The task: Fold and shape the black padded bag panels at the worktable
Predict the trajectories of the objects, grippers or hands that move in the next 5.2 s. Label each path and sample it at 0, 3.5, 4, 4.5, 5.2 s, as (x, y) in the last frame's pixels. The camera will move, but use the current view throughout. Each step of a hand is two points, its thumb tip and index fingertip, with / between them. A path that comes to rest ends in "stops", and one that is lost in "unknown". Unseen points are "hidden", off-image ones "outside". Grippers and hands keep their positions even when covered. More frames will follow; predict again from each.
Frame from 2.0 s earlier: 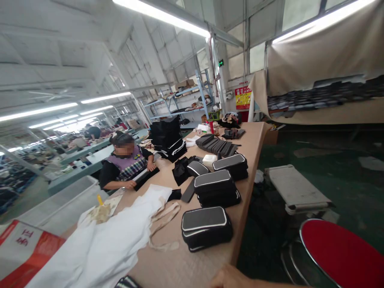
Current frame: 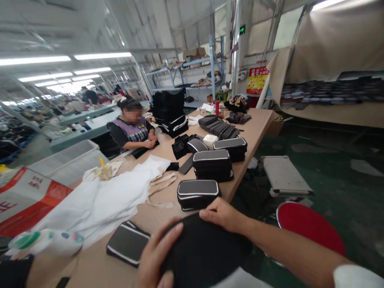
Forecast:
stack of black padded panels with white piping: (201, 250) (180, 179) (193, 192) (201, 194) (201, 194)
bundle of black padded panels with white piping: (128, 242) (128, 242) (128, 242) (117, 249) (118, 252)
right hand: (202, 216)/(219, 227) (200, 196)/(187, 168) (197, 204)/(190, 182) (129, 254)/(133, 237) (133, 263)/(137, 251)

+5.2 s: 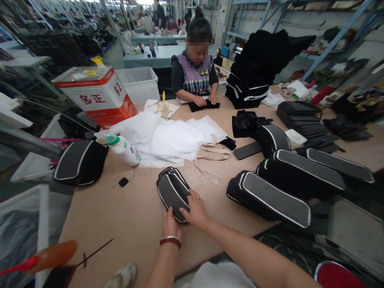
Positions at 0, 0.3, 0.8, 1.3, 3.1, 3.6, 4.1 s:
bundle of black padded panels with white piping: (174, 194) (172, 199) (206, 228) (215, 225) (260, 246) (255, 253) (249, 260)
left hand: (172, 208)/(173, 205) (167, 214)/(172, 206) (189, 240)/(174, 215) (205, 239)/(194, 216) (240, 177)/(237, 169) (238, 188)/(233, 179) (238, 257)/(231, 232)
right hand: (182, 211)/(185, 201) (177, 222)/(180, 195) (232, 244)/(220, 228) (236, 231)/(235, 204) (259, 246)/(252, 230) unknown

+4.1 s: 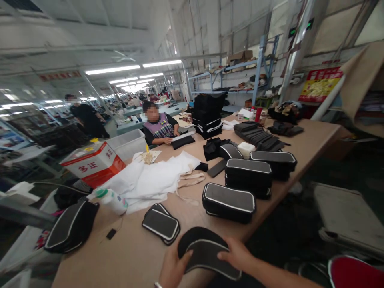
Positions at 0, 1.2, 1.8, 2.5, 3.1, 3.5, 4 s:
bundle of black padded panels with white piping: (207, 253) (180, 253) (180, 259) (178, 273) outside outside (180, 252)
left hand: (193, 250)/(190, 234) (152, 265)/(158, 254) (146, 253)/(153, 244) (140, 260)/(153, 247) outside unknown

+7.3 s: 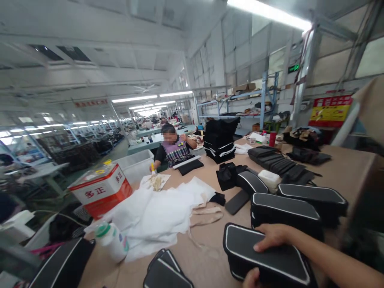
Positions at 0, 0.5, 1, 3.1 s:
bundle of black padded panels with white piping: (264, 252) (256, 278) outside (208, 281)
right hand: (262, 254)/(256, 243) outside/(249, 251) outside/(234, 284) outside/(167, 266)

